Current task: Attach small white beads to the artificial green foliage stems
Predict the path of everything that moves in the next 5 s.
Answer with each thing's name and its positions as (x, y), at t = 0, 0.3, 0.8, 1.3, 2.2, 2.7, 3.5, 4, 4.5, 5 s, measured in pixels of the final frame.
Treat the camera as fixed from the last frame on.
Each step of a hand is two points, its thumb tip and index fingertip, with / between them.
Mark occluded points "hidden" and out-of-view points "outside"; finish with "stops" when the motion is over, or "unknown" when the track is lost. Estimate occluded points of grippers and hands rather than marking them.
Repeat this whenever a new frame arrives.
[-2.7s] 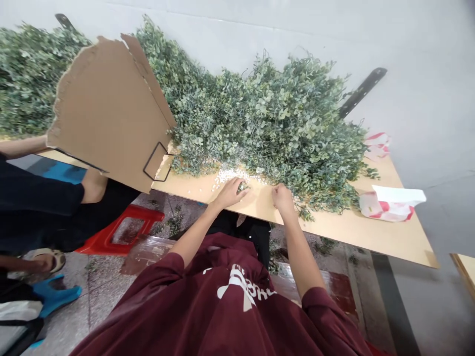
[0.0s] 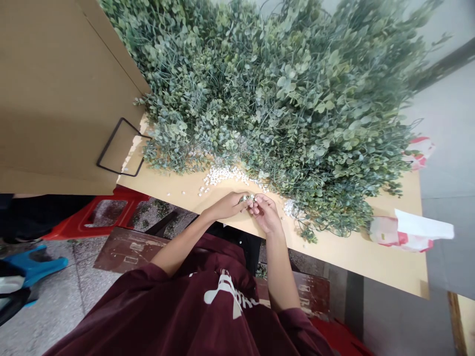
green artificial foliage sprig: (246, 201) (247, 199) (251, 179) (251, 177) (249, 178) (250, 177) (253, 195) (239, 245) hidden hidden
left hand: (254, 201)/(250, 208) (253, 200)/(249, 207) (253, 177)/(250, 183) (251, 178)/(250, 183) (253, 181)/(251, 183) (254, 177)/(248, 185) (245, 165)/(257, 186) (249, 179)/(259, 184) (249, 179)/(257, 184) (247, 178)/(255, 182)
right hand: (256, 198)/(256, 202) (255, 197)/(255, 200) (260, 175)/(259, 178) (258, 175)/(258, 177) (258, 177)/(259, 176) (258, 178)/(258, 179) (269, 199)/(268, 202) (272, 234)/(264, 229) (300, 195)/(304, 184) (332, 187)/(330, 185)

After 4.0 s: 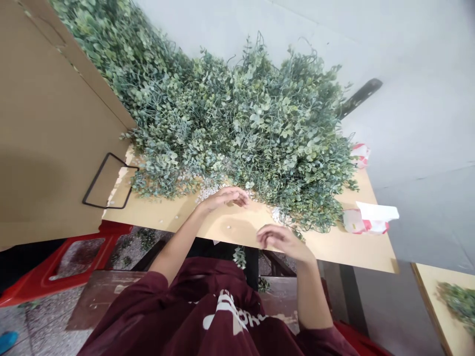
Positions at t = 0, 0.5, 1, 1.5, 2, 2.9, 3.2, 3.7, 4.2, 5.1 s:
green artificial foliage sprig: hidden hidden (304, 196) (298, 218) (262, 208) (237, 215) (229, 215) (229, 208) (226, 214) (227, 209)
left hand: (239, 195)/(248, 198) (239, 195)/(246, 198) (237, 194)/(244, 196) (243, 200)/(249, 197) (255, 215)/(254, 215) (250, 235)/(248, 226) (232, 220)/(233, 216) (221, 201)/(218, 186) (227, 208)/(229, 212) (233, 197)/(231, 204)
right hand: (267, 241)/(259, 238) (283, 202)/(285, 192) (306, 192)/(304, 190) (292, 198)/(287, 197) (269, 203)/(267, 197) (246, 217)/(241, 223) (231, 225)/(233, 240) (239, 201)/(237, 199) (241, 205)/(240, 206) (237, 198)/(238, 199)

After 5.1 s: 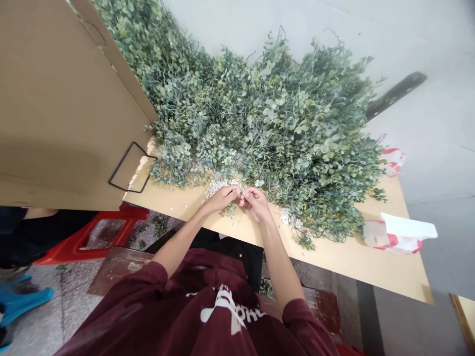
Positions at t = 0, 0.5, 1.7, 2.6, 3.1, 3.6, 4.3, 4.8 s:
green artificial foliage sprig: (233, 203) (233, 201) (233, 202) (233, 192) (234, 193) stops
left hand: (241, 192)/(238, 199) (242, 191)/(238, 199) (241, 191)/(239, 200) (240, 190)/(238, 187) (242, 193)/(242, 188) (242, 197)/(242, 194) (245, 197)/(248, 189) (245, 197)/(248, 188)

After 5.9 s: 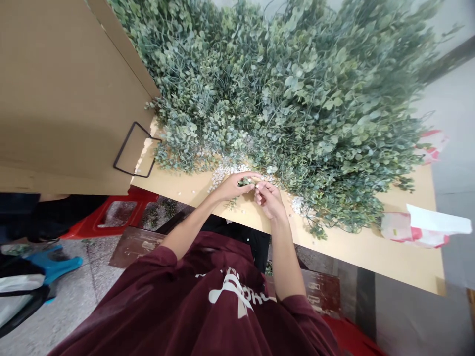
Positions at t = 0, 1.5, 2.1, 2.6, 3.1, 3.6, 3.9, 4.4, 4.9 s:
green artificial foliage sprig: (243, 184) (244, 186) (244, 185) (245, 184) (243, 183) (227, 173) (228, 174) (230, 181) (232, 185)
left hand: (255, 186)/(260, 175) (254, 189)/(262, 177) (255, 188)/(263, 177) (255, 185)/(262, 176) (254, 185)/(258, 174) (235, 164)/(234, 156) (236, 166)/(235, 156) (231, 167)/(233, 157) (233, 168)/(232, 165)
right hand: (258, 185)/(258, 188) (257, 185)/(258, 190) (257, 186)/(257, 190) (259, 184)/(258, 185) (256, 186)/(253, 185) (244, 212)/(241, 214) (244, 207)/(242, 208) (236, 197)/(236, 189) (235, 200)/(233, 198)

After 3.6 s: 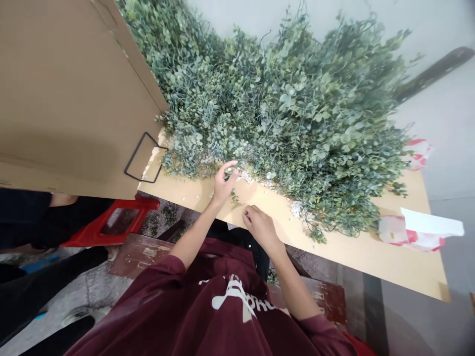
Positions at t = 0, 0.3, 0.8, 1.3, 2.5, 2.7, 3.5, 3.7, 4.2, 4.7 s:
green artificial foliage sprig: (230, 178) (231, 178) (233, 185) (234, 189) (258, 195) (261, 193) (256, 194) (255, 194) (258, 197) (258, 199)
left hand: (238, 170)/(237, 162) (239, 171)/(238, 163) (234, 172)/(235, 164) (236, 172)/(235, 170) (262, 200)/(267, 193) (265, 198)/(271, 189) (261, 192)/(259, 195) (260, 192)/(260, 194) (260, 194)/(257, 200) (261, 196)/(259, 205)
right hand: (246, 215)/(243, 217) (246, 210)/(244, 212) (238, 201)/(238, 194) (237, 203)/(235, 202) (268, 198)/(266, 195) (268, 197)/(267, 192) (269, 197)/(268, 196) (268, 197)/(268, 197) stops

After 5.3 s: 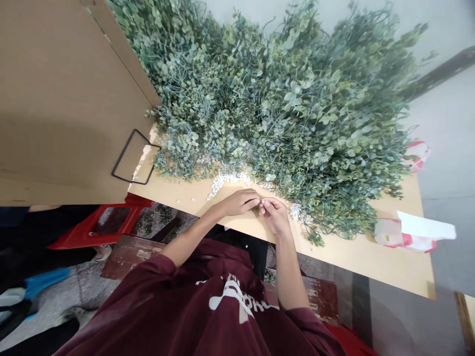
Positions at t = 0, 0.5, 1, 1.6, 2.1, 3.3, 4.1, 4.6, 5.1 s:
green artificial foliage sprig: (257, 207) (257, 206) (258, 206) (257, 207) (267, 208) hidden hidden hidden hidden
green artificial foliage sprig: hidden hidden hidden hidden hidden (246, 168) (262, 212) (241, 193) (250, 197)
left hand: (260, 201)/(256, 208) (261, 201)/(257, 207) (260, 202)/(257, 209) (261, 202)/(256, 208) (254, 198)/(266, 187) (260, 166)/(255, 165) (259, 216)/(255, 211) (243, 200)/(241, 197) (249, 200)/(246, 189)
right hand: (264, 202)/(262, 201) (263, 201)/(262, 201) (263, 201)/(263, 198) (262, 202)/(260, 203) (281, 213)/(280, 214) (303, 235)/(299, 221) (257, 223)/(252, 231) (263, 212)/(264, 199) (267, 208)/(264, 206)

